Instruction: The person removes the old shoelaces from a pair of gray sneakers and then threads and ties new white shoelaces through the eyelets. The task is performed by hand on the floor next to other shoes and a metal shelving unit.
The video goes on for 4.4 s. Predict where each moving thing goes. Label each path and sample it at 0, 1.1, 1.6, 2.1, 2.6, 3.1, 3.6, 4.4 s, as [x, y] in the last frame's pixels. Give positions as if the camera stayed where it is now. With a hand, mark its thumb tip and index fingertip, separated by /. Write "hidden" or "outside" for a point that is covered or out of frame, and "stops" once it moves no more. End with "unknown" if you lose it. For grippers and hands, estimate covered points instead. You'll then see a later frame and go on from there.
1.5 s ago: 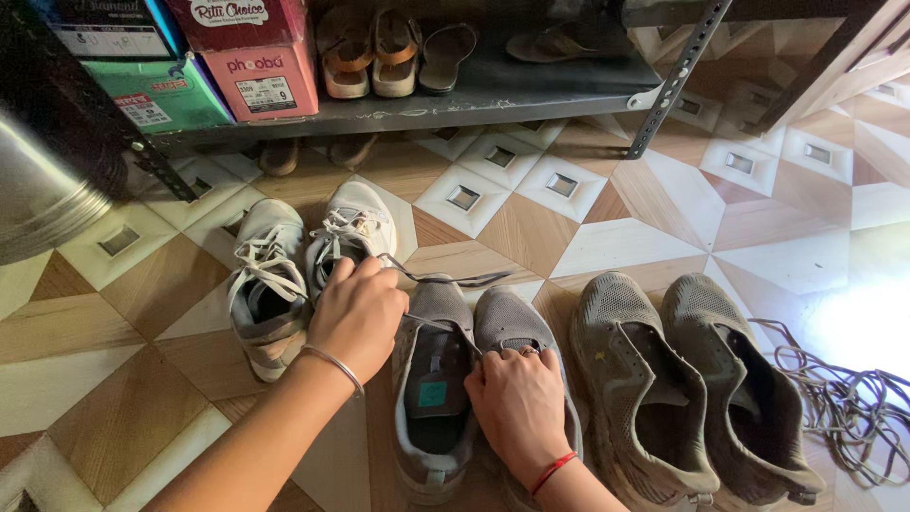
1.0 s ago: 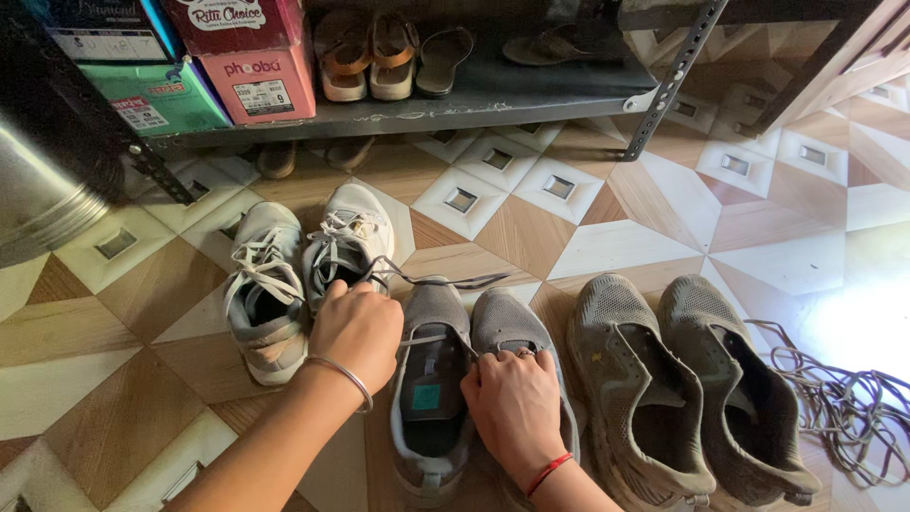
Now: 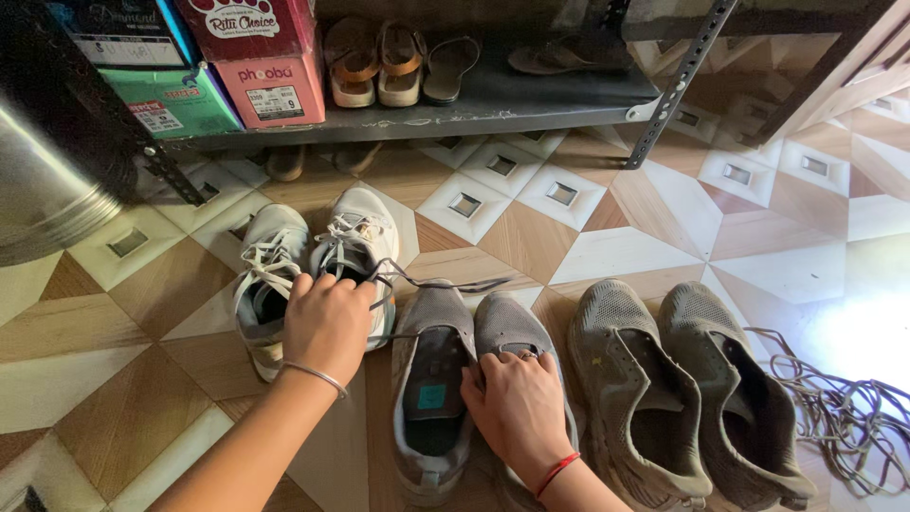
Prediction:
dark gray shoelace: [391, 273] [452, 244] [528, 252] [537, 226] [577, 213] [754, 155] outside [873, 219]
left hand: [367, 306]/[364, 308] [440, 243]/[435, 232] [550, 211]/[553, 207] [475, 111]/[491, 110] [466, 249]/[465, 235] [597, 288]/[591, 257] [821, 324]/[791, 203] [862, 174]/[819, 165]
right hand: [465, 374]/[486, 384] [457, 362]/[495, 274] [474, 330]/[480, 281] [572, 292]/[561, 289] [685, 213]/[674, 215] outside outside outside

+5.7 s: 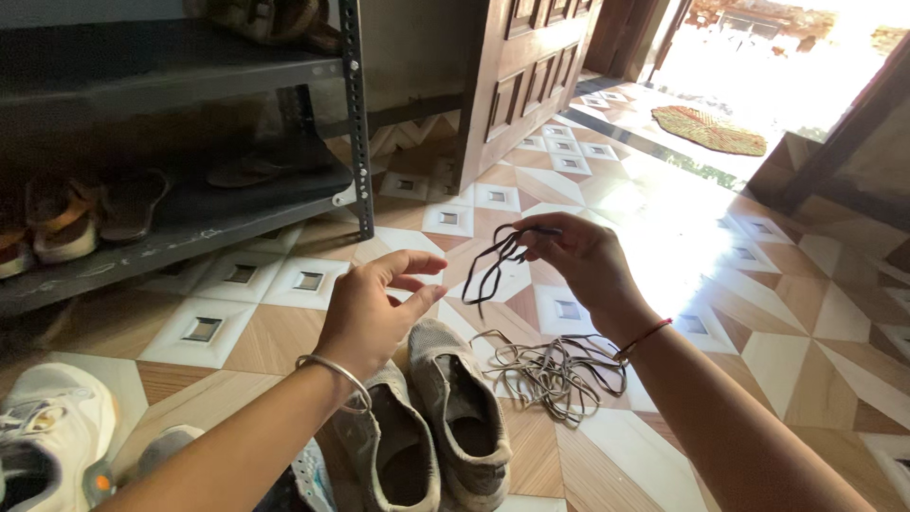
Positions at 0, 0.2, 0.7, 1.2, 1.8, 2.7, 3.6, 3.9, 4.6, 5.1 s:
dark gray shoelace: [496, 262] [519, 279] [558, 332] [585, 351] stops
left hand: [443, 290]/[445, 267] [444, 302]/[444, 283] [433, 343]/[432, 331] [417, 363]/[415, 353] [353, 374]/[352, 360] [172, 473]/[159, 445] outside outside outside outside
right hand: [527, 240]/[519, 229] [545, 256]/[538, 241] [573, 332]/[573, 310] [590, 380]/[561, 372] [520, 347]/[507, 345] [314, 430]/[321, 412] [303, 485]/[304, 449] [305, 474]/[309, 440] [311, 458]/[315, 428] [216, 440]/[225, 421]

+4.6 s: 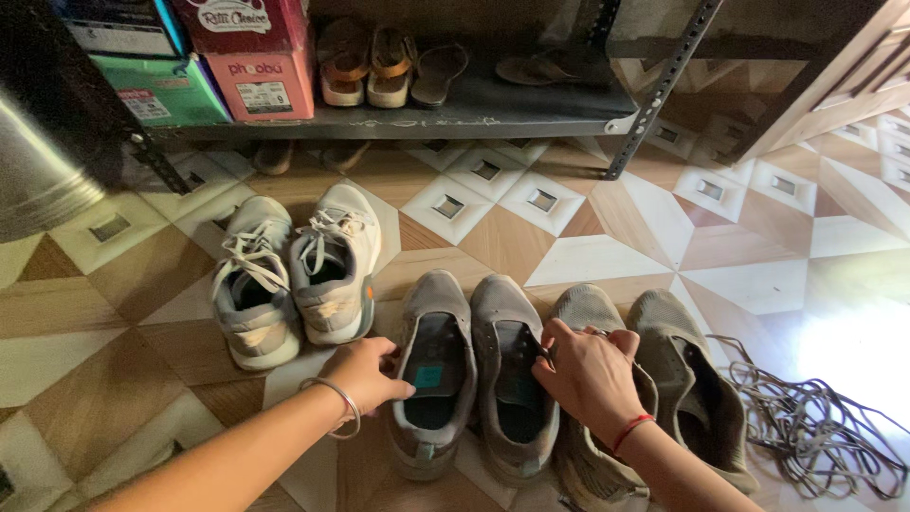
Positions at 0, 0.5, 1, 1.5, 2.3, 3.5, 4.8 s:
white sneaker: [336, 263] [336, 263] [336, 263] [336, 263] [334, 287] [325, 427] [318, 435]
white shoelace: [326, 232] [326, 232] [326, 232] [326, 232] [326, 232] [326, 232] [351, 383]
left hand: [413, 392]/[400, 355] [330, 375]/[337, 306] [320, 331]/[320, 283] [317, 328]/[322, 287] [317, 347]/[325, 325] outside [310, 467]/[295, 456]
right hand: [538, 367]/[546, 342] [484, 312]/[489, 299] [413, 341]/[413, 307] [383, 328]/[386, 300] [358, 353]/[365, 328] [354, 460]/[354, 425] [346, 448]/[345, 416]

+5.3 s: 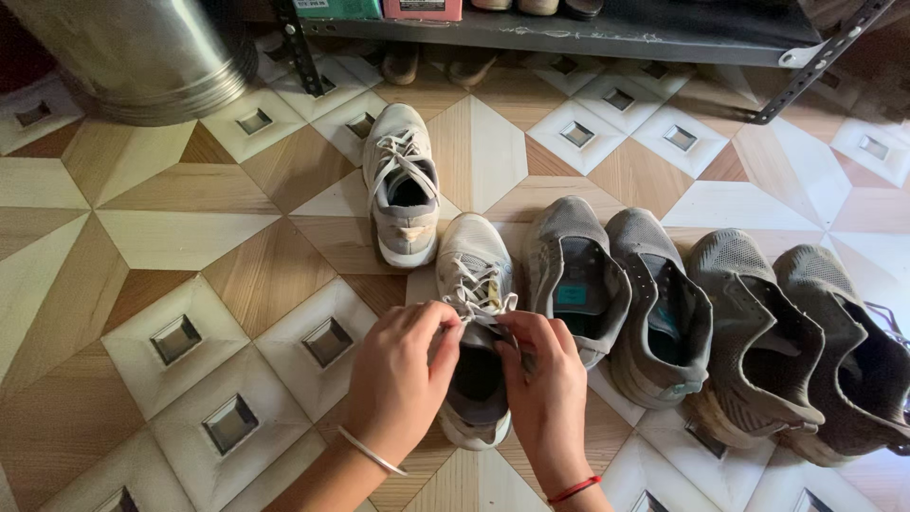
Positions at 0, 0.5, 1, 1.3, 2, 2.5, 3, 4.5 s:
left hand: [459, 331]/[449, 324] [458, 344]/[444, 336] [439, 306]/[432, 302] [442, 305]/[434, 304] [465, 372]/[458, 360] [467, 373]/[463, 349] [462, 329]/[456, 315] [466, 327]/[455, 322]
right hand: [506, 346]/[508, 319] [503, 345]/[513, 291] [501, 341]/[501, 311] [500, 341]/[503, 314] [484, 349]/[491, 346] [480, 353]/[475, 348] [477, 356]/[481, 354] [475, 333]/[478, 323]

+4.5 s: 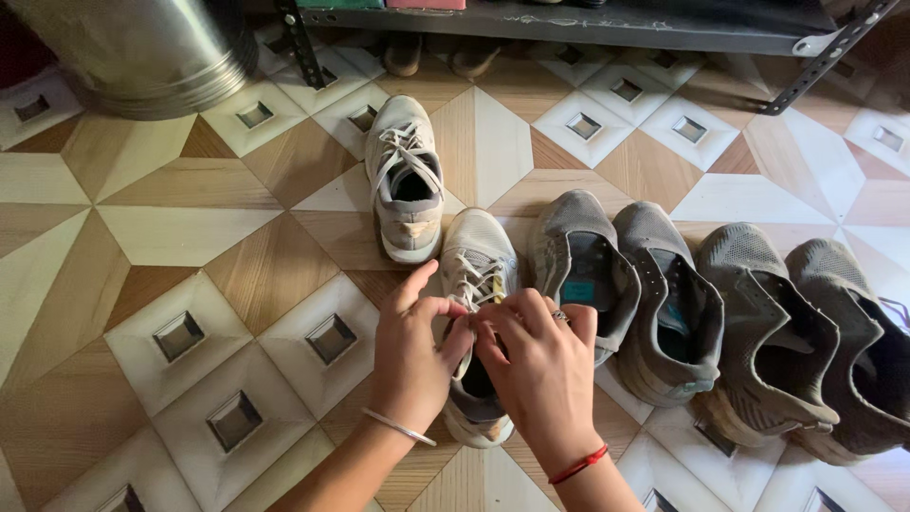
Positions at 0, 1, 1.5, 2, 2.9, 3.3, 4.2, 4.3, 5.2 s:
left hand: [468, 321]/[458, 316] [462, 319]/[450, 316] [459, 322]/[449, 316] [460, 321]/[450, 314] [458, 319]/[449, 316] [459, 317]/[449, 313] [459, 319]/[450, 312] [460, 319]/[450, 313] [470, 321]/[461, 290]
right hand: [477, 328]/[481, 318] [491, 319]/[498, 306] [480, 319]/[479, 309] [479, 323]/[482, 315] [489, 321]/[498, 310] [500, 306]/[506, 294] [482, 315]/[482, 309] [482, 312]/[481, 308] [517, 295]/[528, 287]

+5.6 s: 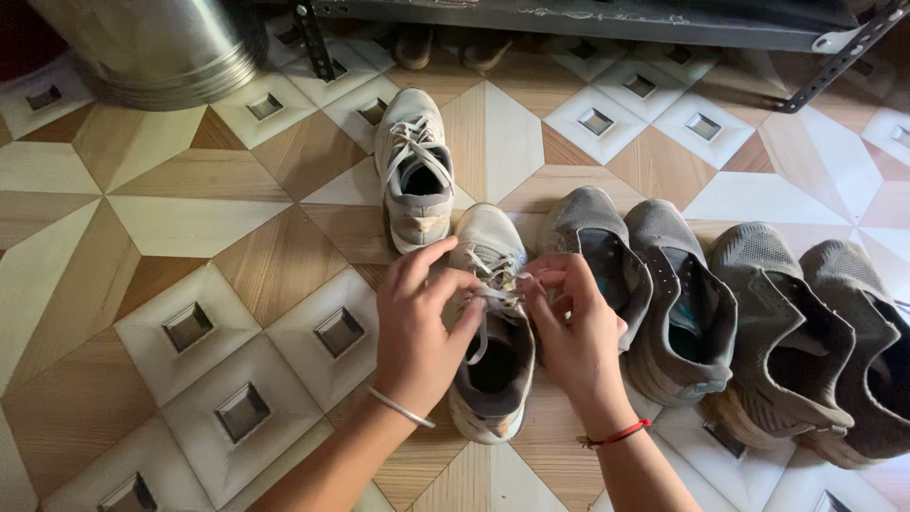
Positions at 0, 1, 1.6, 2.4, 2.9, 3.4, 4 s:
white shoelace: [493, 292] [484, 294] [491, 289] [478, 285] [474, 283] [475, 287] [484, 294]
left hand: [479, 301]/[471, 287] [432, 296]/[414, 270] [474, 297]/[474, 291] [422, 223]/[416, 224] [388, 202]/[379, 206] [348, 196]/[341, 199] [461, 285]/[453, 272]
right hand: [529, 289]/[533, 275] [519, 322]/[528, 305] [513, 335]/[514, 305] [518, 339]/[516, 306] [517, 339]/[514, 308] [517, 334]/[513, 308] [515, 321]/[517, 305]

